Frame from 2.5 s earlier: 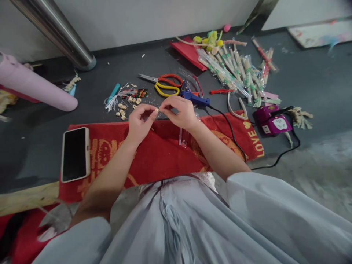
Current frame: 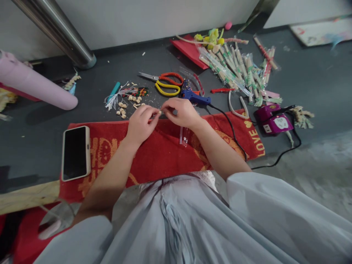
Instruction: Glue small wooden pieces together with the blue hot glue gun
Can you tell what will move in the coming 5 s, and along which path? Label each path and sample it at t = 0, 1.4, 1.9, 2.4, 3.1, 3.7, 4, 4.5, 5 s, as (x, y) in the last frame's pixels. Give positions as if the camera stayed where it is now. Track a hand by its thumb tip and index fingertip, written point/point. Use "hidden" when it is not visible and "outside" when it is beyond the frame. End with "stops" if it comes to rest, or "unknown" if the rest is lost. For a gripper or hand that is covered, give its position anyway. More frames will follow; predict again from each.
small pale wooden piece: (160, 111) (155, 108) (157, 109) (151, 106) (158, 109) stops
left hand: (159, 114)/(159, 114) (158, 108)/(159, 109) (163, 111)/(160, 116) (153, 104)/(147, 112) (160, 110)/(157, 109) (161, 110)/(159, 113) (161, 111)/(159, 114) (159, 112)/(158, 114) (158, 111)/(157, 113)
right hand: (167, 111)/(161, 112) (156, 110)/(153, 109) (156, 108)/(155, 107) (162, 98)/(163, 99) (158, 110)/(157, 110) (163, 112)/(156, 112) stops

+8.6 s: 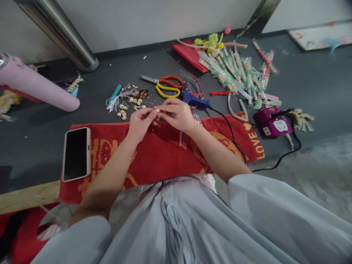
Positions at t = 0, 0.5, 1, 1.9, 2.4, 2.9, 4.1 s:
blue hot glue gun: (193, 100) (193, 100) (193, 100) (193, 100) (193, 100) (193, 100) (182, 98)
right hand: (158, 112)/(153, 109) (160, 110)/(157, 110) (161, 113)/(156, 111) (159, 112)/(155, 111) (157, 113)/(156, 111) (158, 111)/(157, 114) (181, 97)/(179, 98)

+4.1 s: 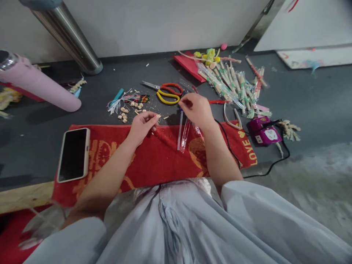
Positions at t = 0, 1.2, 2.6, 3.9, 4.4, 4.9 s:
blue hot glue gun: (182, 105) (189, 88) (172, 96) (169, 98) (174, 95) (173, 100)
small pale wooden piece: (158, 116) (159, 117) (161, 119) (161, 120) (155, 115) (143, 108)
left hand: (161, 117)/(157, 119) (161, 119)/(158, 119) (167, 122)/(161, 124) (165, 121)/(159, 125) (156, 115)/(154, 118) (140, 110)/(145, 109)
right hand: (180, 103)/(178, 105) (186, 95)/(190, 91) (162, 121)/(163, 106) (158, 125)/(161, 107) (164, 108)/(167, 105) (165, 110)/(168, 115)

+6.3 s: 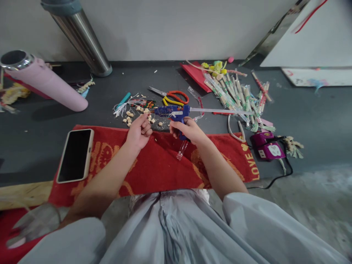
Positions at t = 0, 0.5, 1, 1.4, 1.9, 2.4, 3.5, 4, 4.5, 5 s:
blue hot glue gun: (175, 113) (176, 113) (177, 113) (177, 112) (177, 113) (180, 112) (192, 106) (187, 117) (201, 123) (201, 123)
right hand: (167, 122)/(172, 130) (168, 122)/(176, 132) (168, 122)/(175, 130) (168, 121)/(176, 130) (168, 122)/(176, 130) (170, 121)/(178, 129) (187, 112)/(189, 112) (189, 120)/(188, 113) (156, 139)/(157, 139) (156, 140)/(157, 138)

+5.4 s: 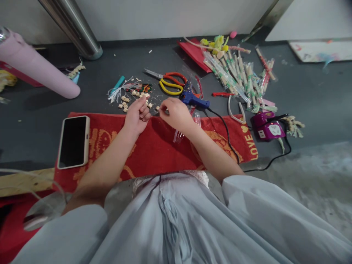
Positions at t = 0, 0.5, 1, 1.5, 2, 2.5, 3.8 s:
small pale wooden piece: (147, 95) (150, 97) (158, 102) (159, 103) stops
tiny wooden stick: hidden (167, 101) (164, 101) (164, 103) (163, 105) stops
left hand: (146, 95)/(148, 97) (151, 96)/(150, 100) (161, 103)/(153, 109) (162, 104)/(156, 108) (164, 105)/(158, 108) stops
right hand: (161, 110)/(160, 111) (168, 101)/(167, 101) (163, 101)/(162, 101) (164, 103)/(164, 103) (163, 105)/(165, 106) (165, 105)/(165, 107) (165, 105)/(170, 109)

